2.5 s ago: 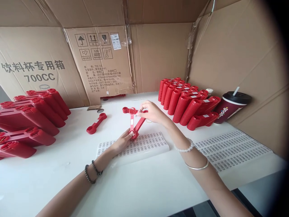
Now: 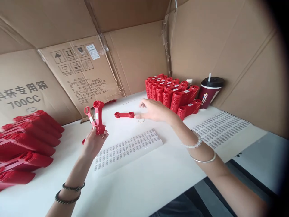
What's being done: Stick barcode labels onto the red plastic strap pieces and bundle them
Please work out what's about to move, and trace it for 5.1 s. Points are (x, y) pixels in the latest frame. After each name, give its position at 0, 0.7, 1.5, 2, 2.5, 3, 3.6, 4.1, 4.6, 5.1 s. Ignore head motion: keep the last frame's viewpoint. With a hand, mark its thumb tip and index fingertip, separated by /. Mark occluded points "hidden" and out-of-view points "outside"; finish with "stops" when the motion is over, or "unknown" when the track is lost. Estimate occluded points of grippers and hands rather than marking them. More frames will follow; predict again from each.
small stack of red plastic straps: (98, 119) (106, 134) (108, 134) (108, 134) (110, 134) (108, 133) stops
left hand: (99, 126)/(103, 125) (105, 139)/(102, 140) (103, 138)/(103, 136) (102, 137)/(104, 135) (114, 135)/(110, 134) (112, 131)/(111, 131) (109, 157)/(110, 147) (109, 167)/(109, 152) (109, 165)/(110, 154) (106, 163)/(107, 153)
right hand: (136, 118)/(140, 109) (179, 159)/(176, 155) (179, 162)/(175, 156) (179, 162)/(176, 155) (182, 167)/(178, 158) (183, 166)/(179, 157) (154, 155)/(150, 147) (147, 150)/(144, 139) (147, 148)/(146, 141) (147, 145)/(148, 138)

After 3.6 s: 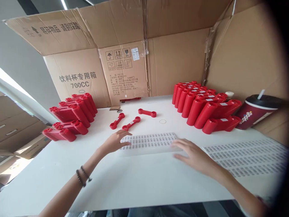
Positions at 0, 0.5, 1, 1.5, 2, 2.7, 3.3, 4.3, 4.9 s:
barcode label sheet: (149, 142) (145, 142) (146, 143) (146, 141) (144, 133) (143, 132) (143, 133) (148, 136) (148, 137)
left hand: (132, 142)/(132, 134) (129, 150)/(130, 139) (129, 148)/(130, 141) (128, 146)/(129, 139) (122, 139)/(123, 133) (119, 140)/(119, 129) (115, 135)/(113, 127) (124, 136)/(125, 136) (124, 137)/(125, 140)
right hand: (173, 154)/(170, 147) (165, 148)/(163, 138) (164, 147)/(165, 141) (167, 143)/(168, 138) (166, 133)/(170, 117) (168, 135)/(163, 126) (171, 133)/(166, 126) (176, 127)/(176, 128) (175, 129)/(179, 134)

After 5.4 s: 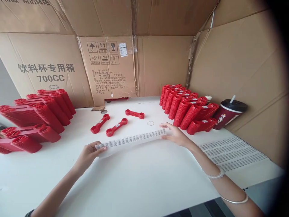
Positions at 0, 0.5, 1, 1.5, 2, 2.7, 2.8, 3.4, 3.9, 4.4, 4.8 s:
barcode label sheet: (132, 143) (124, 140) (124, 123) (131, 126) (130, 127) (134, 122) (134, 123) (134, 123) (135, 123) (135, 124) (135, 120)
left hand: (108, 147)/(104, 151) (108, 147)/(104, 133) (129, 122)/(127, 122) (131, 122)/(131, 126) (123, 128)/(122, 125) (125, 123)/(122, 125) (124, 122)/(122, 125) (123, 121)/(122, 122) (123, 120)/(121, 121) (123, 121)/(121, 123) (119, 119)/(119, 118)
right hand: (159, 137)/(158, 127) (146, 135)/(147, 132) (140, 127)/(139, 118) (138, 123)/(139, 127) (146, 123)/(149, 120) (146, 122)/(151, 121) (146, 121)/(151, 121) (146, 122)/(150, 120) (149, 120)/(153, 120) (150, 122)/(151, 120) (155, 117)/(154, 112)

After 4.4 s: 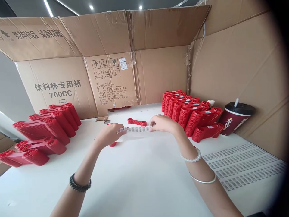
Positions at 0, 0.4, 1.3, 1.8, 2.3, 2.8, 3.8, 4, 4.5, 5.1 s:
barcode label sheet: (136, 133) (136, 130) (139, 136) (144, 137) (147, 150) (143, 146) (148, 150) (149, 151) (146, 157) (146, 159)
left hand: (124, 131)/(122, 133) (120, 129)/(121, 128) (126, 142)/(126, 133) (128, 142)/(123, 139) (118, 153)/(115, 152) (112, 150)/(112, 150) (123, 163)/(126, 155) (125, 162)/(129, 157) (127, 163)/(129, 164) (129, 163)/(131, 162)
right hand: (151, 131)/(152, 129) (156, 126)/(155, 120) (157, 133)/(161, 128) (162, 134)/(166, 130) (178, 143)/(179, 139) (172, 134)/(172, 133) (172, 134)/(171, 130) (171, 133)/(175, 125) (121, 155)/(122, 155) (126, 156)/(118, 150)

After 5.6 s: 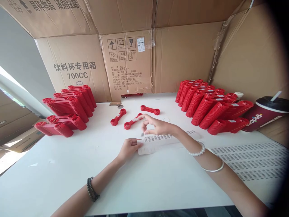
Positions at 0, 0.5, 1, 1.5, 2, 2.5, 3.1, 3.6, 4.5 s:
small stack of red plastic straps: (133, 121) (133, 121) (133, 121) (134, 120) (136, 122) (146, 125) (147, 126) (144, 127) (152, 135)
small barcode label: hidden (137, 112) (152, 96) (161, 89) (158, 99) (155, 97) (150, 96) (154, 99) (149, 89)
left hand: (145, 143)/(146, 143) (145, 143)/(146, 142) (136, 137)/(134, 131) (133, 126)/(130, 123) (131, 126)/(131, 126) (144, 132)/(142, 131) (142, 130)/(145, 129) (139, 131)/(143, 133) (149, 142)/(151, 142)
right hand: (145, 136)/(137, 120) (147, 138)/(138, 112) (158, 113)/(153, 98) (163, 103)/(160, 91) (153, 109)/(157, 100) (150, 110)/(155, 98) (150, 115)/(150, 99) (154, 117)/(154, 101) (154, 112)/(152, 91)

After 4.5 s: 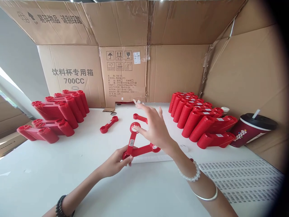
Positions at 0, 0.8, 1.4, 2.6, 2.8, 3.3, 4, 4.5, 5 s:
small stack of red plastic straps: (135, 148) (125, 140) (125, 140) (125, 137) (125, 137) (126, 137) (123, 138) stops
small barcode label: (135, 101) hidden hidden (149, 104) (147, 104) (146, 101) (132, 138) stops
left hand: (133, 155)/(137, 154) (125, 144)/(131, 141) (124, 144)/(131, 141) (124, 142)/(129, 140) (124, 143)/(130, 140) (126, 145)/(132, 142) stops
right hand: (138, 124)/(137, 104) (134, 137)/(137, 119) (134, 137)/(137, 119) (141, 125)/(149, 105) (140, 125)/(146, 105) (140, 122)/(145, 104) (136, 135)/(136, 138) stops

